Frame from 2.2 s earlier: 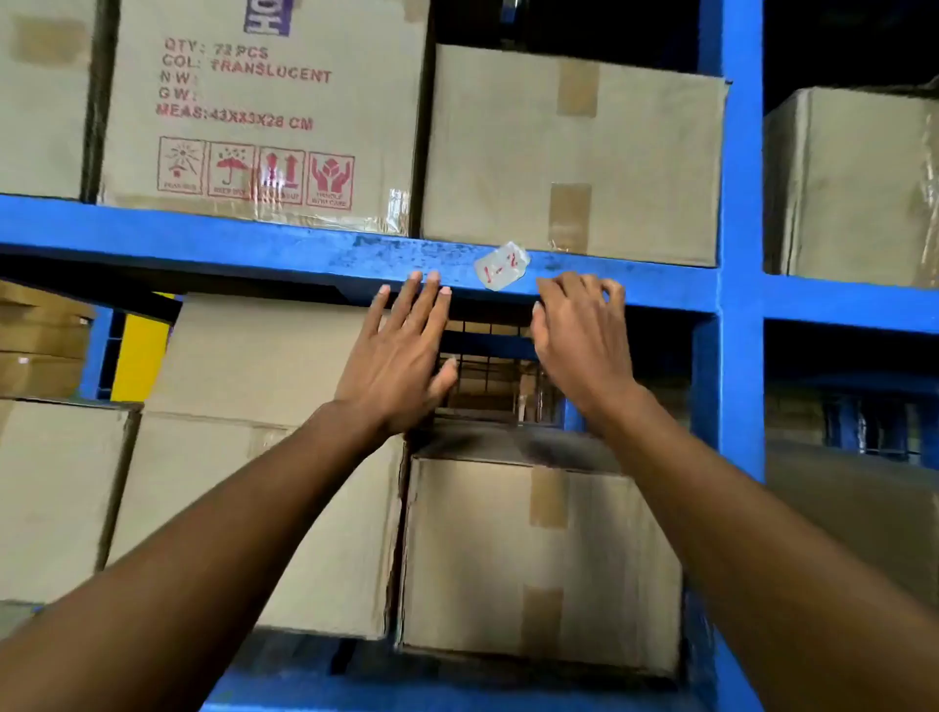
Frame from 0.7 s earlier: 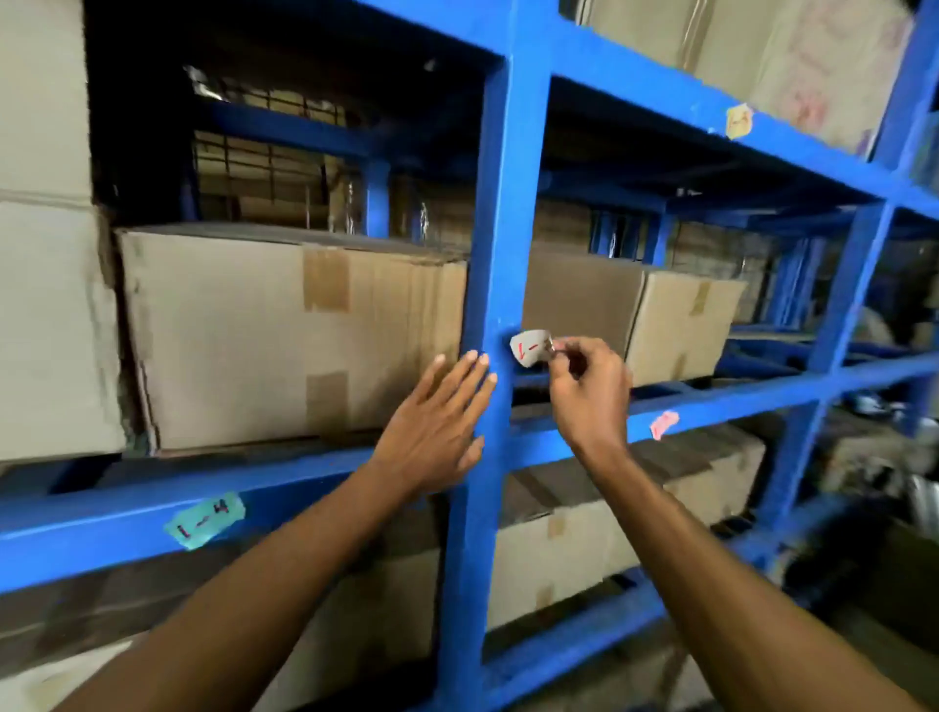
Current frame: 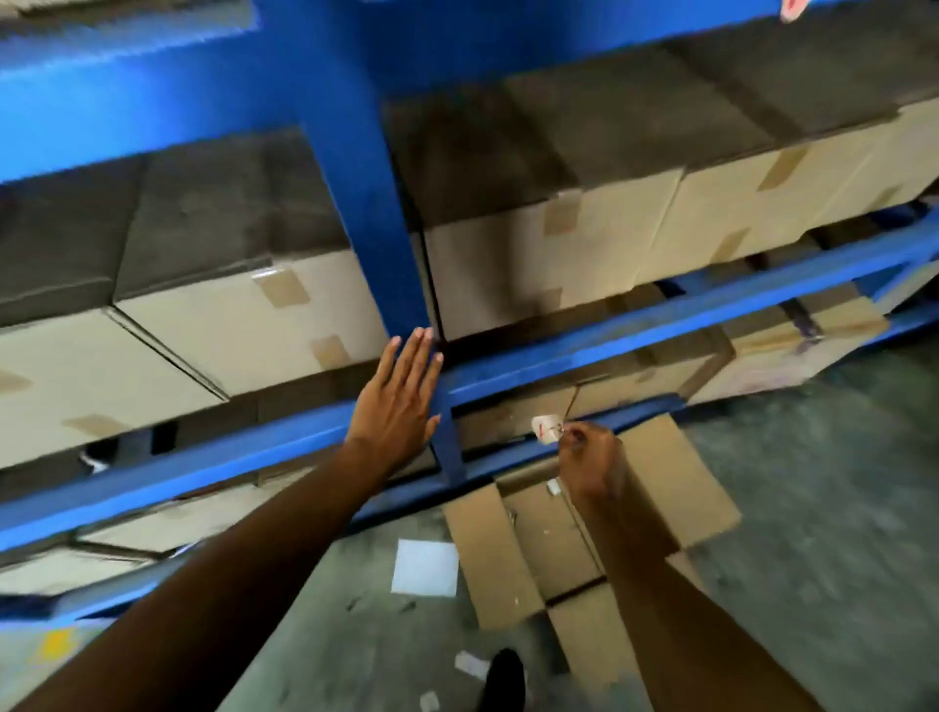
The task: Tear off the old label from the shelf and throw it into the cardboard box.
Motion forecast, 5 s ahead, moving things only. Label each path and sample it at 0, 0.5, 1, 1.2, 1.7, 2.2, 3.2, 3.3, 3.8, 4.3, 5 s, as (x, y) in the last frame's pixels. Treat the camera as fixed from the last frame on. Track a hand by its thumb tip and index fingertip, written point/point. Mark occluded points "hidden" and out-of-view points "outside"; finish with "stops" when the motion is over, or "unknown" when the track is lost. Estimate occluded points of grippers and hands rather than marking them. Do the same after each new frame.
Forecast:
old white 1-2 label: (547, 429) (590, 480) hidden hidden hidden hidden hidden hidden hidden hidden hidden
old green 1-4 label: outside outside outside outside outside outside (294, 302) (368, 324) (566, 443) (590, 549) (590, 549)
left hand: (440, 408)/(436, 341) (434, 427)/(446, 369) (430, 425)/(434, 361) (357, 424)/(343, 345) outside outside (150, 387)/(108, 276) (221, 411)/(216, 308) (434, 429)/(438, 362) (427, 436)/(446, 365) (652, 265)/(653, 151)
right hand: (569, 435)/(561, 434) (592, 484)/(600, 493) (549, 466)/(550, 458) (451, 422)/(454, 410) outside outside (285, 327)/(275, 323) (363, 360)/(358, 353) (580, 459)/(577, 458) (608, 475)/(616, 474) (675, 253)/(770, 196)

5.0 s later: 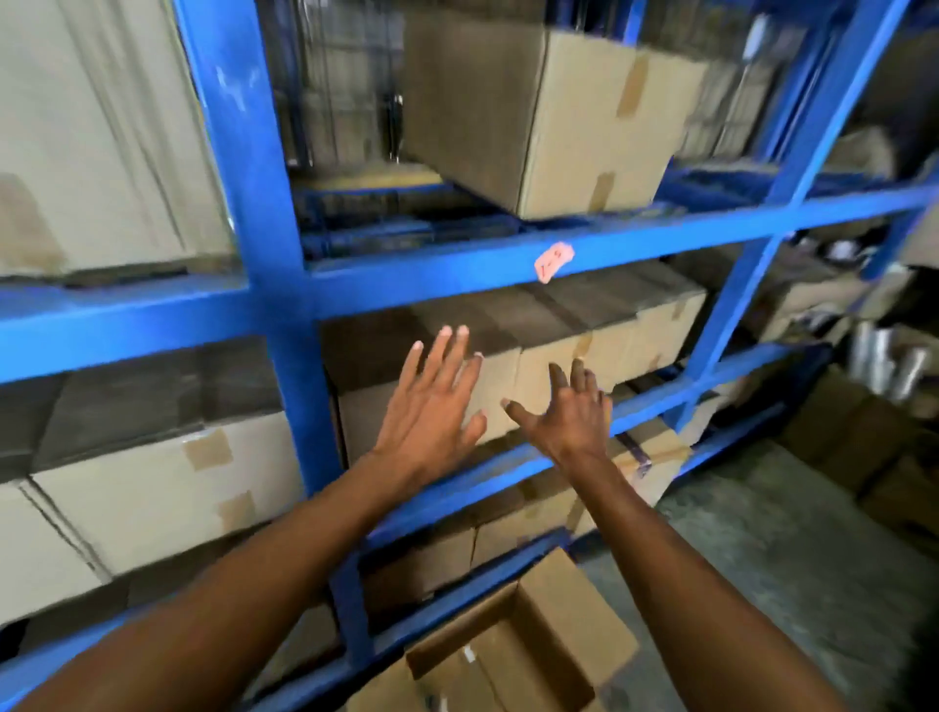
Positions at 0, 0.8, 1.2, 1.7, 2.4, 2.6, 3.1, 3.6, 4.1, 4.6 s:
old orange 1-3 label: hidden outside outside outside (384, 359) (418, 470) (533, 638) stops
left hand: (487, 408)/(478, 346) outside outside outside (306, 418)/(288, 346) (334, 472)/(326, 407) (339, 524)/(353, 461) (425, 476)/(436, 407) (444, 348)/(461, 268) (426, 364)/(450, 296)
right hand: (506, 400)/(554, 366) outside outside outside (409, 384)/(401, 372) (435, 482)/(431, 476) (506, 576)/(510, 581) (523, 478)/(521, 470) (576, 256)/(579, 241) (539, 295)/(537, 293)

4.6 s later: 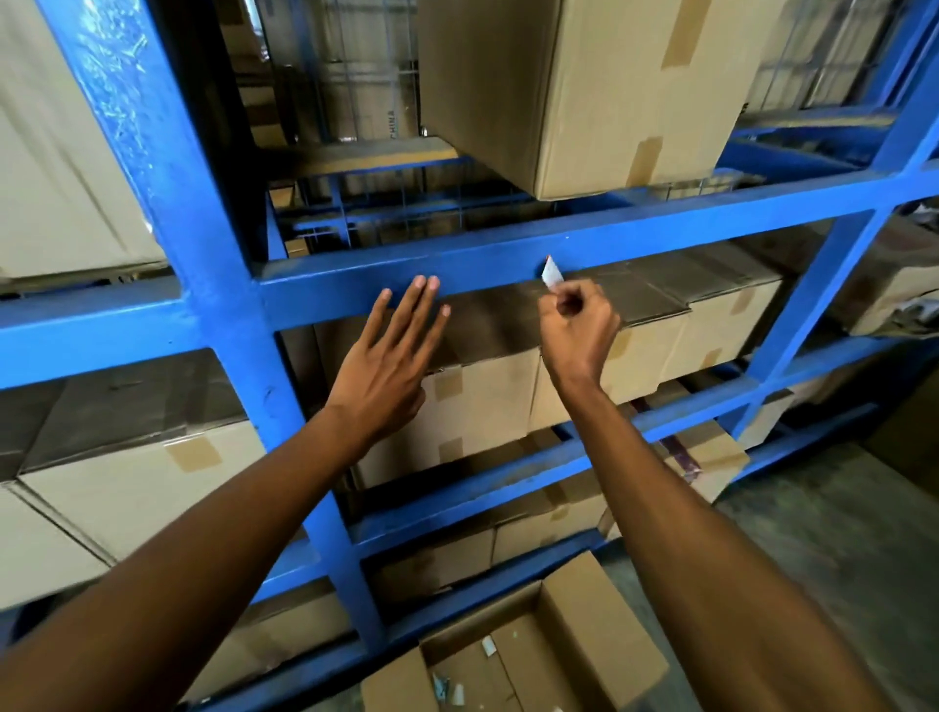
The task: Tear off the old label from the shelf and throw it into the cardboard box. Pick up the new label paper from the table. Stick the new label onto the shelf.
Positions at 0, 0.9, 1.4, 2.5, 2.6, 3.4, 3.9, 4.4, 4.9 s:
old pink 1-5 label: (552, 275) (532, 583) outside hidden hidden hidden hidden hidden hidden
white label sheet: hidden hidden hidden hidden hidden hidden outside (336, 518) outside
new lime green 1-2 label: hidden hidden hidden hidden hidden hidden outside (251, 348) outside
new blue 1-4 label: hidden hidden hidden hidden hidden hidden outside (274, 466) outside
new teal 1-3 label: hidden hidden hidden hidden hidden hidden outside (388, 348) outside
left hand: (414, 377)/(439, 300) (331, 561)/(337, 497) (369, 564)/(370, 507) unknown
right hand: (550, 299)/(547, 295) (499, 597)/(520, 590) (533, 587)/(541, 591) unknown

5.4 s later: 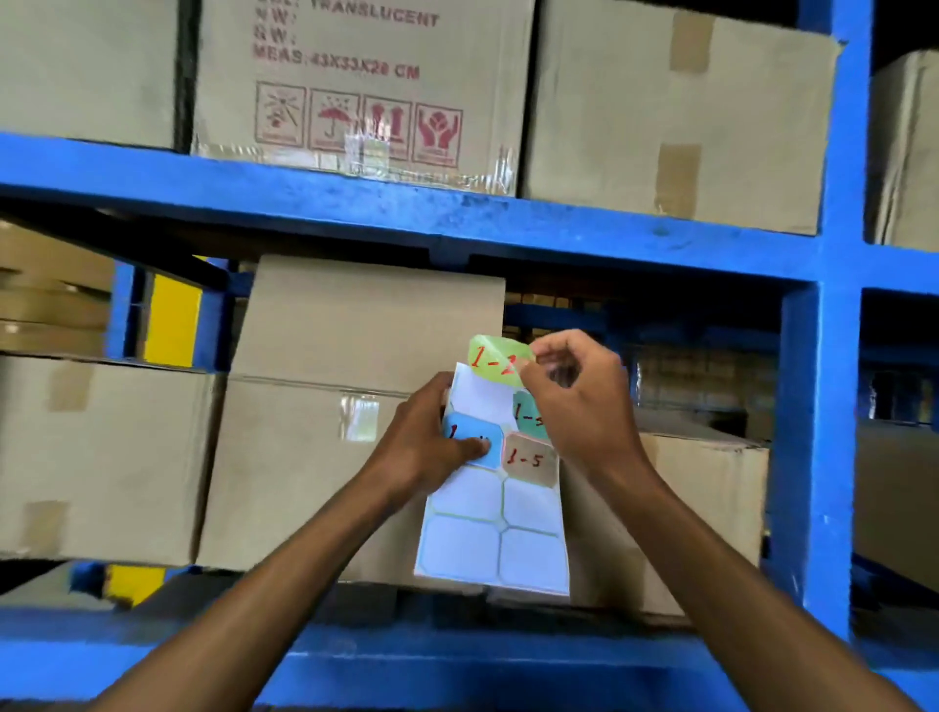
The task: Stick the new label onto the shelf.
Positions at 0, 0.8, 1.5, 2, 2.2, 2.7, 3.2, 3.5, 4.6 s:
white label sheet: (499, 479) (508, 367) (507, 371) (505, 371) (498, 371) (490, 368) (488, 371) (507, 395) (445, 622)
new lime green 1-2 label: (500, 360) (539, 219) (537, 222) stops
new blue 1-4 label: (472, 439) (511, 320) (515, 326) (515, 327) (511, 329) (502, 324) (499, 326) (495, 353) (425, 572)
new teal 1-3 label: (531, 415) (561, 329) (560, 332) (555, 332) (550, 334) (540, 331) (538, 336) (554, 343) (486, 532)
left hand: (489, 439)/(480, 379) (522, 323)/(527, 212) (521, 327)/(523, 217) (521, 329)/(523, 217) (515, 330)/(524, 219) (507, 329)/(518, 218) (505, 328)/(518, 219) (505, 352)/(481, 250) (433, 612)/(408, 508)
right hand: (520, 358)/(525, 355) (550, 225)/(560, 207) (555, 229)/(556, 214) (550, 228)/(557, 213) (562, 222)/(578, 207) (577, 257)/(552, 202) (576, 276)/(557, 214) (576, 303)/(569, 267) (447, 584)/(444, 578)

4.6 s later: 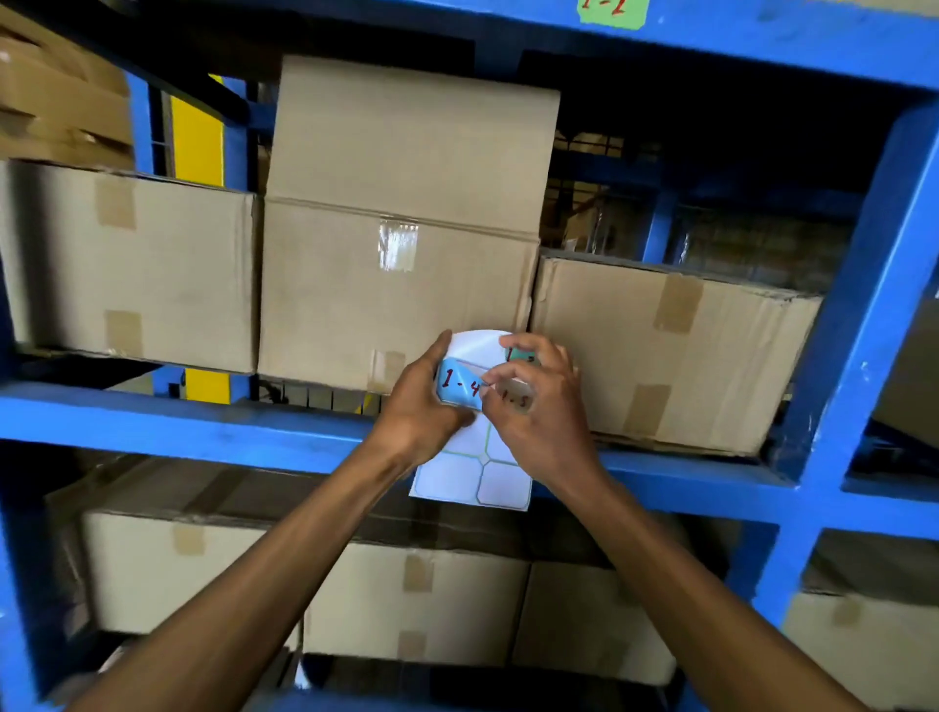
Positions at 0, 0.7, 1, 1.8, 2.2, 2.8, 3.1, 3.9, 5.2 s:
white label sheet: (477, 433) (451, 592) (446, 613) (430, 626) (425, 625) (420, 616) (390, 639) (430, 626) outside
new blue 1-4 label: (462, 385) (508, 475) (501, 481) (502, 480) (501, 479) (504, 479) (504, 477) (502, 477) hidden
new teal 1-3 label: (521, 355) (513, 561) (507, 589) (480, 607) (474, 608) (469, 587) (440, 598) (468, 583) outside
left hand: (469, 416)/(447, 331) (464, 523)/(469, 468) (468, 539)/(484, 469) (465, 551)/(480, 465) (462, 552)/(480, 467) (454, 543)/(482, 464) (428, 570)/(478, 490) (448, 564)/(478, 474) outside
right hand: (483, 391)/(481, 386) (526, 473)/(524, 464) (519, 482)/(519, 473) (522, 472)/(522, 467) (522, 469)/(523, 467) (512, 482)/(527, 444) (506, 490)/(519, 451) (516, 464)/(516, 443) outside

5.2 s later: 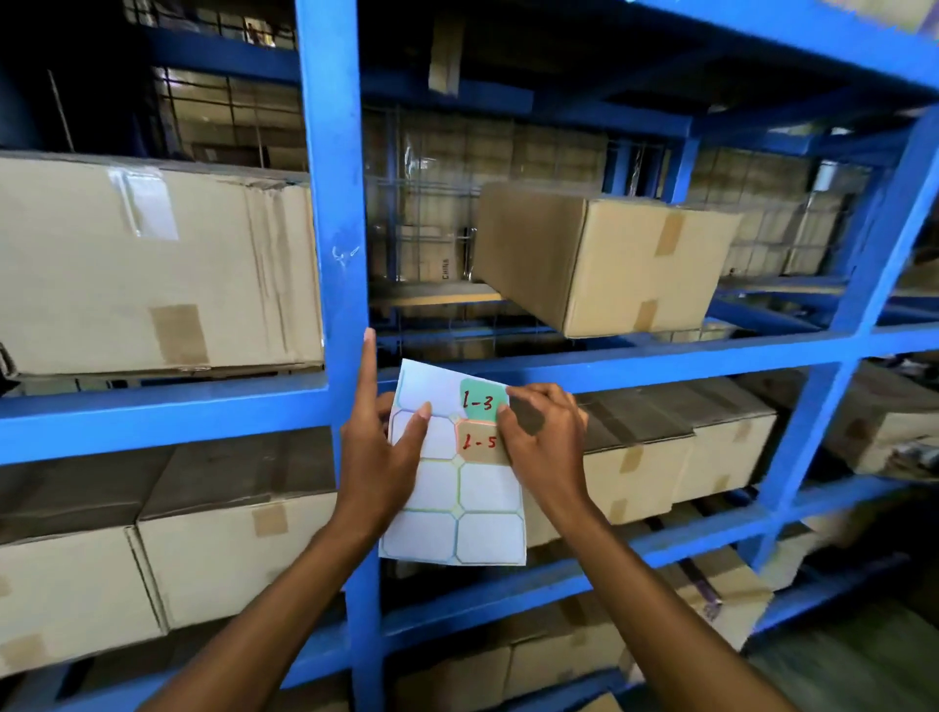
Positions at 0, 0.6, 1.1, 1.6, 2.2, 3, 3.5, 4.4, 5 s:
white label sheet: (456, 465) (465, 380) (554, 207) (574, 130) (544, 140) (541, 142) (540, 142) (537, 159) (616, 224)
new teal 1-3 label: (483, 401) (504, 304) (631, 52) outside outside outside outside outside outside
left hand: (427, 403)/(364, 330) (458, 322)/(464, 300) (563, 129)/(587, 52) (604, 43)/outside (576, 41)/outside (568, 53)/outside (571, 45)/outside (563, 63)/outside (604, 159)/(595, 71)
right hand: (501, 401)/(504, 388) (518, 304)/(518, 305) (623, 70)/(636, 55) outside outside outside (653, 25)/outside (654, 79)/outside (652, 202)/(644, 185)

